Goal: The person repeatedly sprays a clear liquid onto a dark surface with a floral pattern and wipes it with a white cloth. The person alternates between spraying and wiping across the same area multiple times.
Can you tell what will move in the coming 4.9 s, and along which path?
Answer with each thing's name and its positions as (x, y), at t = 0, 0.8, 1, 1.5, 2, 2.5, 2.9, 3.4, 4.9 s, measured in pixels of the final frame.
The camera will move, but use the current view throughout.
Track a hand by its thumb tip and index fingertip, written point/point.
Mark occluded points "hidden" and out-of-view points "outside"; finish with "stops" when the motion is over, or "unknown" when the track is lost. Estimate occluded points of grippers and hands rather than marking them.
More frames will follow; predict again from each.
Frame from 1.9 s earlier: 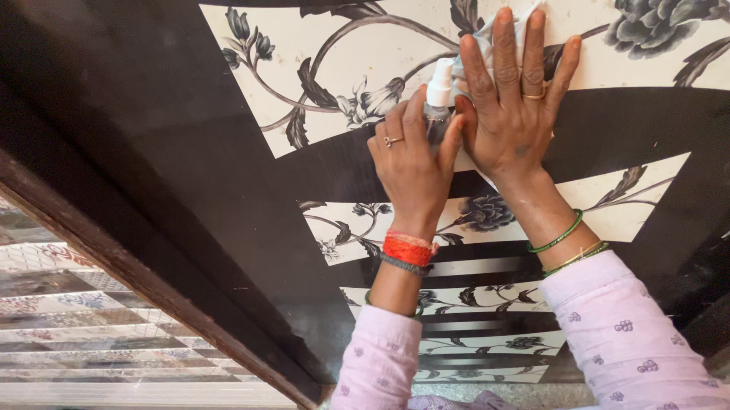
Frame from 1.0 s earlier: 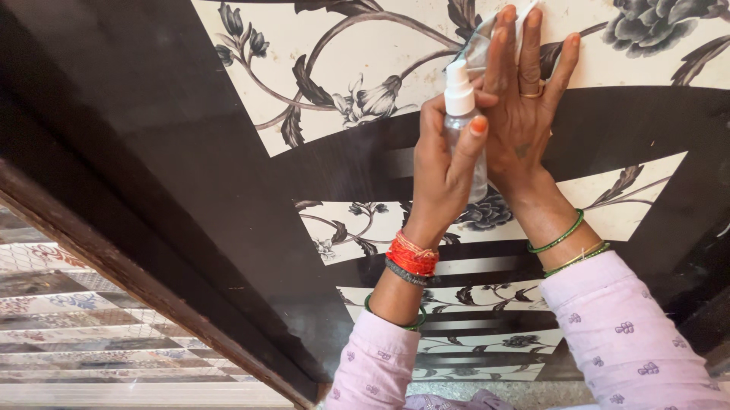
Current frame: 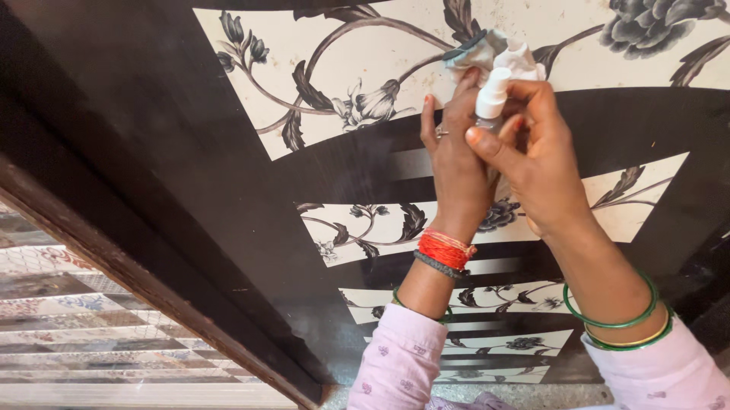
clear spray bottle with white nozzle: (488, 121) (452, 154) (474, 137) (334, 170) (406, 115) (448, 145) (435, 141) (418, 135) (654, 99)
white cloth: (490, 59) (342, 151) (328, 148) (326, 174) (316, 186) (356, 164) (333, 158) (331, 167) (478, 66)
left hand: (514, 119)/(478, 91) (349, 170)/(329, 149) (357, 160)/(330, 140) (382, 196)/(362, 160) (356, 197)/(342, 201) (390, 195)/(366, 158) (340, 200)/(317, 175) (364, 190)/(334, 165) (508, 116)/(482, 65)
right hand: (477, 139)/(498, 101) (426, 145)/(445, 94) (438, 122)/(473, 75) (318, 165)/(313, 125) (381, 113)/(413, 56) (422, 126)/(454, 77) (256, 190)/(230, 147) (397, 125)/(410, 91) (608, 97)/(687, 12)

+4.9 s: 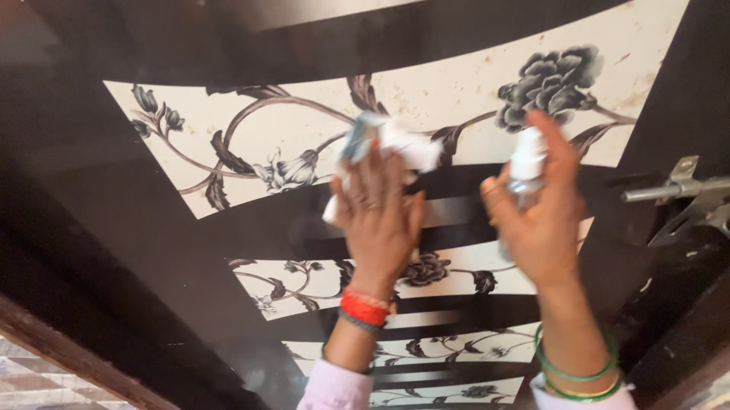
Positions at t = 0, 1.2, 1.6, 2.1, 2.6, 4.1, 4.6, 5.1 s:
clear spray bottle with white nozzle: (524, 191) (471, 151) (377, 156) (424, 153) (482, 149) (583, 103) (479, 155) (575, 103)
white cloth: (390, 150) (457, 120) (350, 159) (277, 155) (430, 156) (576, 76) (521, 125) (550, 89)
left hand: (421, 192)/(391, 151) (462, 179)/(444, 117) (336, 237)/(301, 188) (320, 235)/(309, 211) (374, 180)/(388, 147) (366, 282)/(363, 252) (420, 246)/(419, 219) (375, 316)/(374, 294)
right hand: (491, 186)/(537, 126) (437, 135)/(494, 90) (379, 162)/(382, 114) (257, 201)/(250, 169) (448, 144)/(482, 106) (552, 107)/(599, 67) (481, 147)/(490, 112) (536, 103)/(569, 54)

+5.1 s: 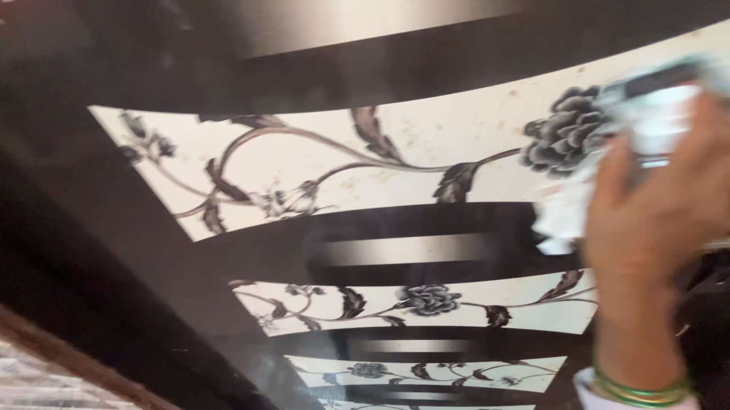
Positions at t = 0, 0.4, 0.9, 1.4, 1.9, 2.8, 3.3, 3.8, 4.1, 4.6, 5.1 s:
clear spray bottle with white nozzle: (650, 154) (346, 206) (340, 187) (397, 207) (478, 238) (390, 225) (378, 228) (389, 221) (343, 222) (265, 239) (287, 232)
white cloth: (616, 131) (371, 182) (372, 152) (348, 187) (269, 199) (195, 239) (273, 166) (359, 147) (106, 210) (157, 123) (275, 190)
left hand: (375, 356)/(376, 329) outside (311, 223)/(308, 198) (276, 202)/(265, 189) (253, 197)/(213, 166) (218, 214)/(188, 196) (281, 183)/(249, 142) (352, 179)/(327, 131) (129, 199)/(117, 181) (186, 139)/(121, 108) (284, 206)/(259, 175)
right hand: (593, 144)/(652, 92) (369, 209)/(361, 177) (349, 192)/(358, 138) (394, 216)/(390, 140) (434, 223)/(476, 177) (364, 221)/(389, 167) (362, 216)/(366, 167) (359, 208)/(377, 175) (318, 213)/(318, 161) (247, 233)/(238, 179) (275, 228)/(265, 180)

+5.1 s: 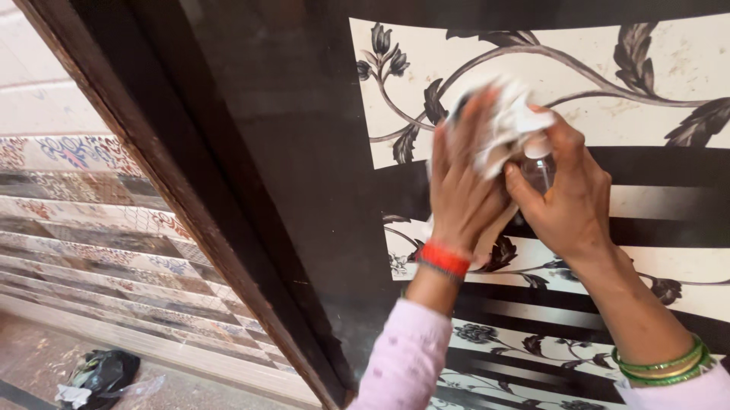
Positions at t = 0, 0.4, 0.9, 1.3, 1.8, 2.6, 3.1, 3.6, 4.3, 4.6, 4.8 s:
clear spray bottle with white nozzle: (538, 171) (452, 189) (676, 198) outside outside outside outside outside outside outside outside
white cloth: (500, 134) (320, 181) (640, 107) (354, 161) outside outside outside outside outside outside outside
left hand: (503, 152)/(489, 116) (327, 163)/(284, 157) (635, 148)/(640, 88) (389, 145)/(352, 121) outside outside outside outside outside outside outside
right hand: (508, 169)/(545, 112) (424, 185)/(435, 138) (610, 176)/(700, 129) outside outside outside outside outside outside outside outside

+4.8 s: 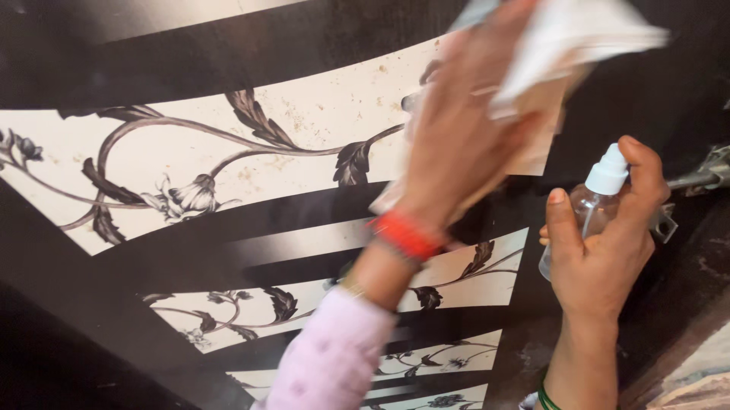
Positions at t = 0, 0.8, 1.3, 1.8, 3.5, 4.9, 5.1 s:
clear spray bottle with white nozzle: (592, 208) (548, 207) (500, 229) (436, 235) (354, 293) (281, 339) (342, 302)
white cloth: (530, 74) (448, 155) (496, 121) (261, 168) (404, 219) (335, 281) (258, 263)
left hand: (534, 113)/(551, 47) (462, 185)/(454, 128) (467, 150)/(471, 105) (296, 191)/(249, 152) (380, 241)/(370, 194) (325, 306)/(326, 274) (264, 286)/(234, 256)
right hand: (556, 190)/(629, 149) (514, 194)/(595, 149) (468, 214)/(517, 173) (410, 229)/(463, 165) (341, 292)/(346, 255) (280, 342)/(263, 303) (326, 295)/(338, 257)

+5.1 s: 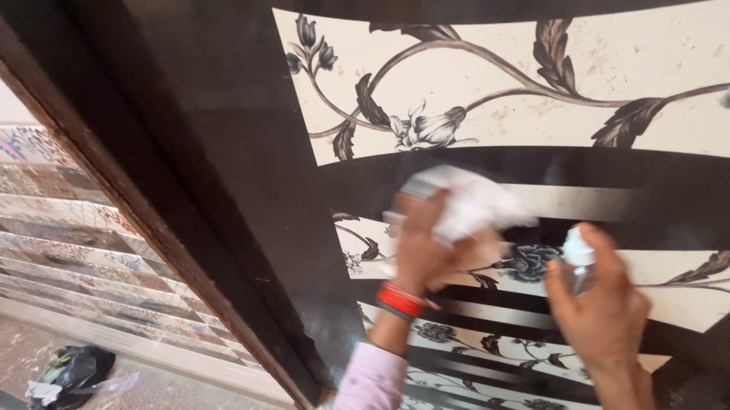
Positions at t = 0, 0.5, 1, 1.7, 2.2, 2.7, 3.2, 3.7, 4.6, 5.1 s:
clear spray bottle with white nozzle: (577, 276) (581, 294) (509, 278) (454, 222) (389, 191) (321, 196) (280, 203) (260, 210) (403, 234) (525, 278)
white cloth: (462, 211) (626, 240) (380, 200) (427, 188) (314, 188) (246, 159) (223, 82) (254, 125) (297, 197) (507, 199)
left hand: (462, 235)/(439, 197) (619, 270)/(652, 233) (403, 194)/(375, 170) (450, 206)/(429, 164) (331, 175)/(291, 157) (262, 157)/(218, 150) (256, 89)/(199, 59) (288, 134)/(251, 124) (318, 191)/(281, 179) (490, 224)/(471, 182)
right hand: (551, 263)/(590, 226) (550, 284)/(592, 250) (477, 281)/(505, 221) (434, 220)/(460, 168) (376, 188)/(379, 133) (315, 198)/(296, 142) (278, 203)/(247, 148) (265, 211)/(231, 167) (395, 235)/(397, 195) (504, 269)/(543, 231)

